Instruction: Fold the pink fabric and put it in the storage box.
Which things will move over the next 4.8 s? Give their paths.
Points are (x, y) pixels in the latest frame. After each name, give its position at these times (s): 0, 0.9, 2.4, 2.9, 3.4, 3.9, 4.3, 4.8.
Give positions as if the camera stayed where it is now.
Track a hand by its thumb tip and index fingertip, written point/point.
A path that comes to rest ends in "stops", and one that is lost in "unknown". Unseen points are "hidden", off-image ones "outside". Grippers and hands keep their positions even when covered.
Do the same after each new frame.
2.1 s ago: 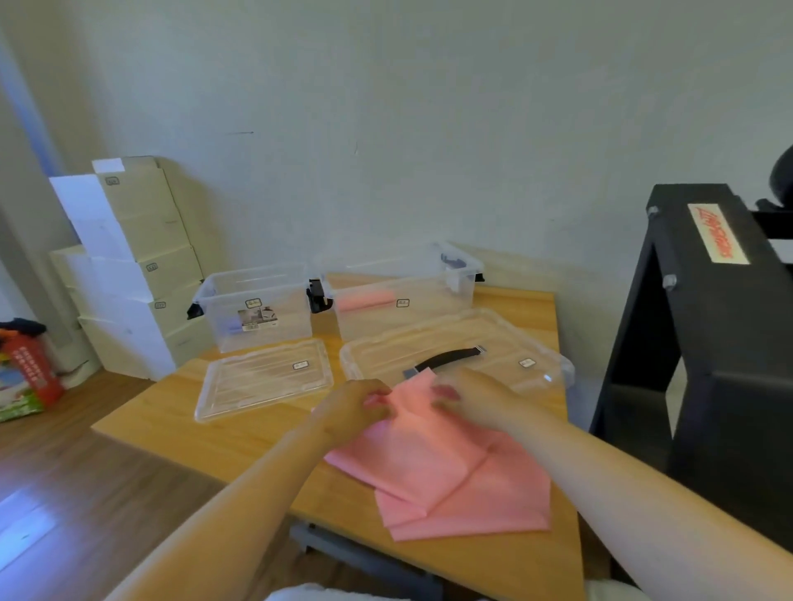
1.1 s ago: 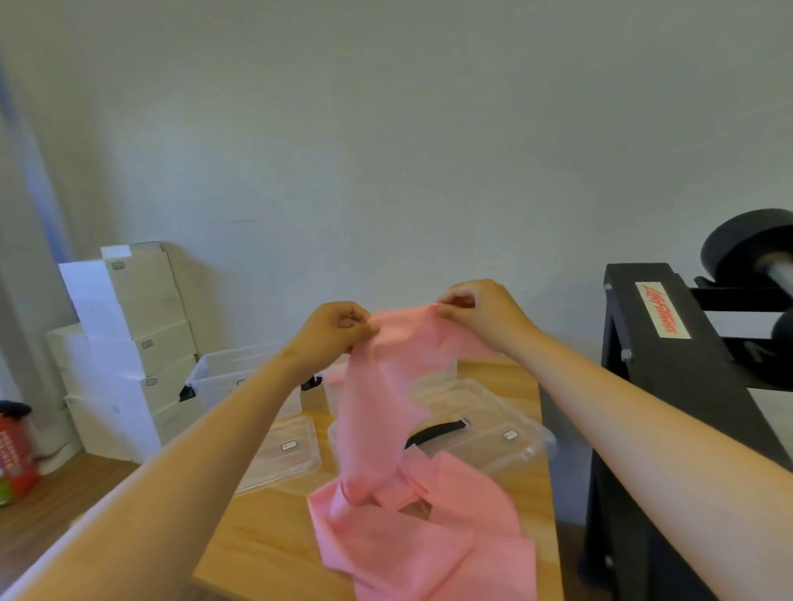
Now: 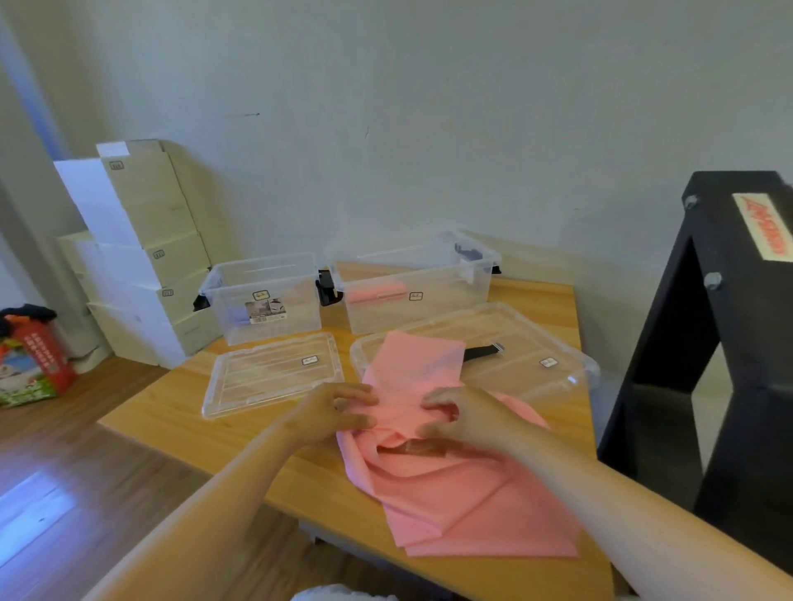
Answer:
long pink fabric strip: (446, 471) (440, 436) (419, 302) (439, 419) (452, 455) (453, 457) (466, 450) (454, 325)
left hand: (372, 425)/(379, 402) (367, 302)/(364, 296) (364, 94)/(348, 118) (377, 292)/(376, 283) (392, 422)/(396, 396) (399, 460)/(402, 441) (387, 348)/(391, 347) (375, 77)/(370, 81)
right hand: (413, 434)/(417, 402) (450, 286)/(452, 292) (480, 102)/(479, 112) (442, 278)/(444, 280) (442, 410)/(433, 388) (455, 428)/(449, 415) (459, 323)/(457, 331) (497, 77)/(490, 100)

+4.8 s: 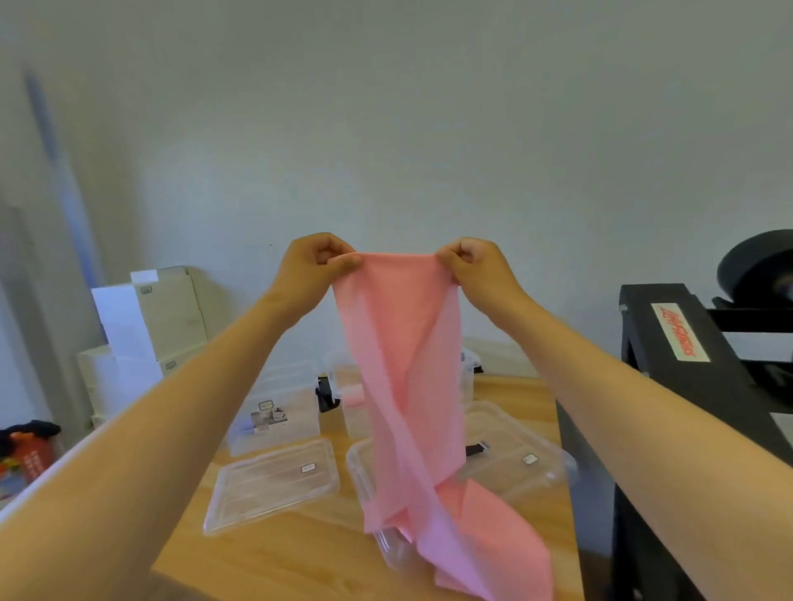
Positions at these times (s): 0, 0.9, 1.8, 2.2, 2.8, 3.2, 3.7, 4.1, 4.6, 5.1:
long pink fabric strip: (421, 434) (412, 420) (433, 528) (447, 558) (422, 543) (417, 546) (409, 473) (400, 380) (391, 396) (407, 531)
left hand: (358, 258)/(354, 263) (351, 251)/(350, 250) (359, 400)/(356, 390) (395, 512)/(395, 490) (370, 595)/(369, 575) (375, 591)/(372, 582) (348, 390)/(347, 388) (336, 220)/(333, 218) (336, 241)/(338, 246) (365, 413)/(360, 400)
right hand: (441, 252)/(437, 266) (441, 220)/(452, 249) (415, 376)/(415, 387) (414, 482)/(411, 474) (434, 567)/(428, 532) (429, 545)/(435, 543) (428, 369)/(423, 372) (436, 200)/(428, 213) (429, 223)/(438, 245) (416, 388)/(415, 402)

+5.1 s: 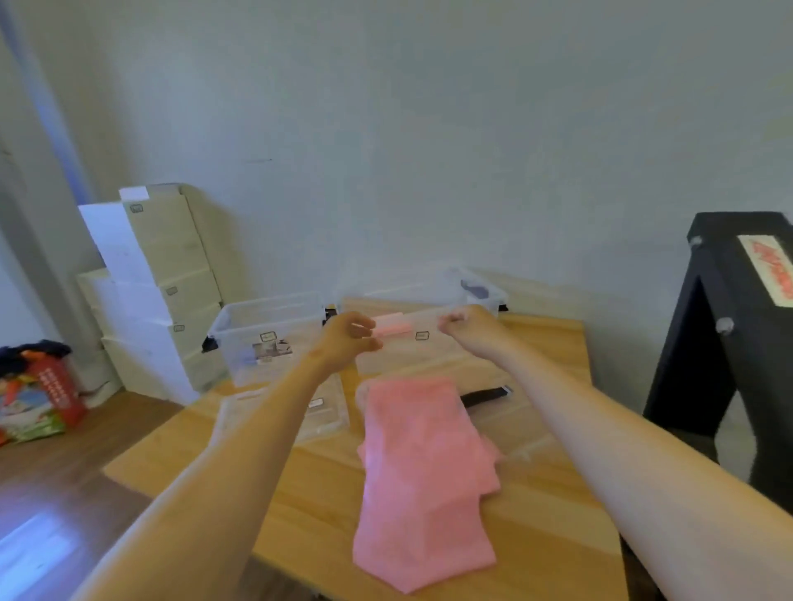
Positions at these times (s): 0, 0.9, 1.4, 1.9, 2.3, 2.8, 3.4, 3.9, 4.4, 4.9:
long pink fabric strip: (424, 477) (420, 473) (421, 445) (429, 354) (435, 375) (417, 475) (414, 465) (413, 469) (412, 464) (421, 377)
left hand: (378, 350)/(372, 335) (383, 536)/(382, 539) (364, 406)/(356, 405) (356, 123)/(349, 125) (361, 150)/(362, 167) (375, 354)/(376, 342) (370, 554)/(371, 538) (374, 549)/(372, 531) (355, 485)/(353, 485) (355, 216)/(349, 205)
right hand: (438, 325)/(438, 341) (439, 503)/(435, 487) (439, 381)/(452, 408) (476, 113)/(479, 135) (464, 137)/(501, 164) (427, 337)/(431, 325) (417, 521)/(411, 484) (425, 470)/(419, 472) (412, 467)/(416, 471) (460, 189)/(457, 203)

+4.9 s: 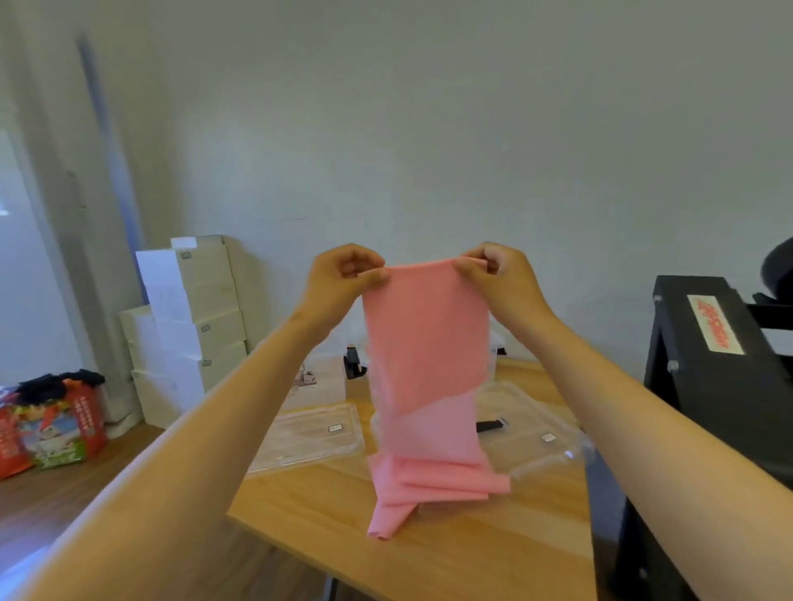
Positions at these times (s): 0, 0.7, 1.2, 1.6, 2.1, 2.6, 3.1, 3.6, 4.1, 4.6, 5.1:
long pink fabric strip: (428, 390) (443, 511) (444, 516) (448, 518) (450, 512) (451, 513) (450, 508) (448, 504) (448, 502) (447, 493) (448, 500)
left hand: (385, 275)/(382, 268) (410, 429)/(408, 419) (414, 516)/(420, 495) (419, 446)/(421, 455) (415, 443)/(416, 438) (428, 455)/(425, 439) (418, 434)/(420, 442) (414, 424)/(416, 442) (412, 440)/(413, 436) (409, 432)/(407, 428) (402, 440)/(409, 437)
right hand: (456, 260)/(454, 269) (450, 422)/(452, 412) (452, 512)/(446, 488) (444, 455)/(445, 448) (468, 445)/(473, 441) (467, 456)/(474, 447) (486, 430)/(477, 433) (476, 439)/(477, 428) (477, 438)/(477, 438) (483, 434)/(479, 431) (475, 440)/(477, 437)

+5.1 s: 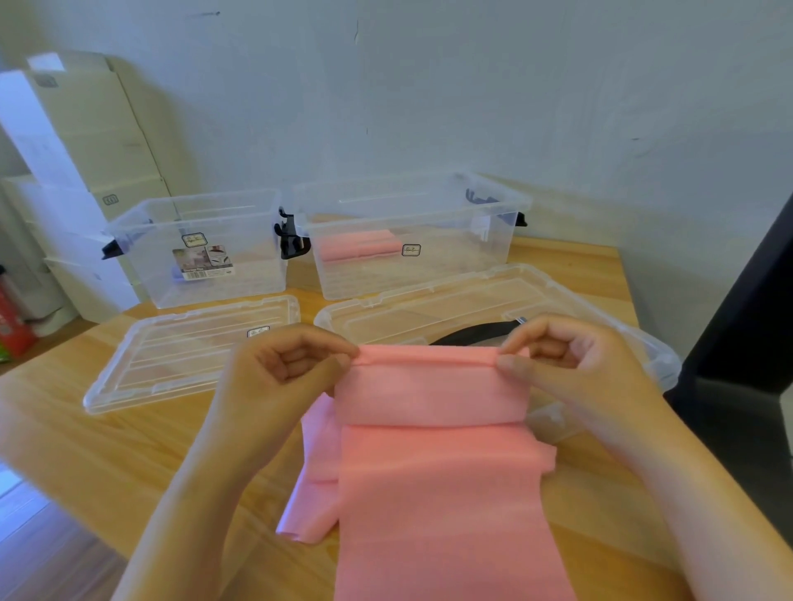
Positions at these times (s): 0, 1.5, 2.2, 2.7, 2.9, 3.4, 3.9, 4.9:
left hand: (350, 362)/(360, 359) (352, 359)/(355, 351) (363, 345)/(356, 351) (363, 358)/(359, 340) (333, 364)/(355, 345) (355, 365)/(357, 349) (328, 342)/(359, 352) (380, 365)/(363, 345)
right hand: (494, 363)/(498, 357) (507, 357)/(505, 345) (502, 354)/(502, 334) (512, 343)/(506, 337) (529, 336)/(509, 345) (506, 354)/(494, 338) (525, 332)/(505, 340) (505, 361)/(499, 344)

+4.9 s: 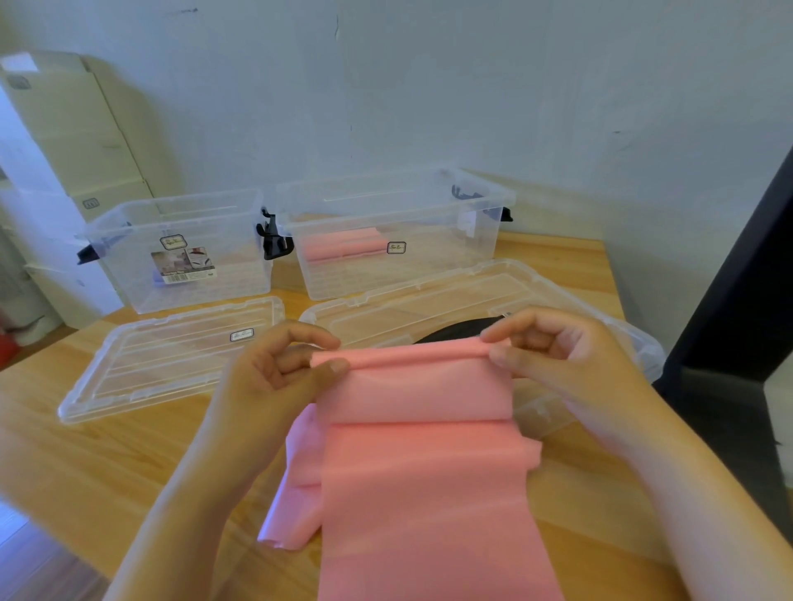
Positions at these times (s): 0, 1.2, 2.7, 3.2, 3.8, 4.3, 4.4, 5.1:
left hand: (360, 365)/(343, 345) (346, 370)/(349, 352) (356, 361)/(355, 331) (355, 368)/(357, 347) (341, 362)/(351, 348) (368, 368)/(362, 348) (370, 376)/(361, 348) (360, 371)/(357, 354)
right hand: (488, 357)/(481, 340) (489, 352)/(479, 330) (510, 327)/(492, 332) (491, 353)/(483, 338) (511, 316)/(487, 331) (484, 346)/(477, 331) (485, 342)/(480, 330) (482, 355)/(469, 339)

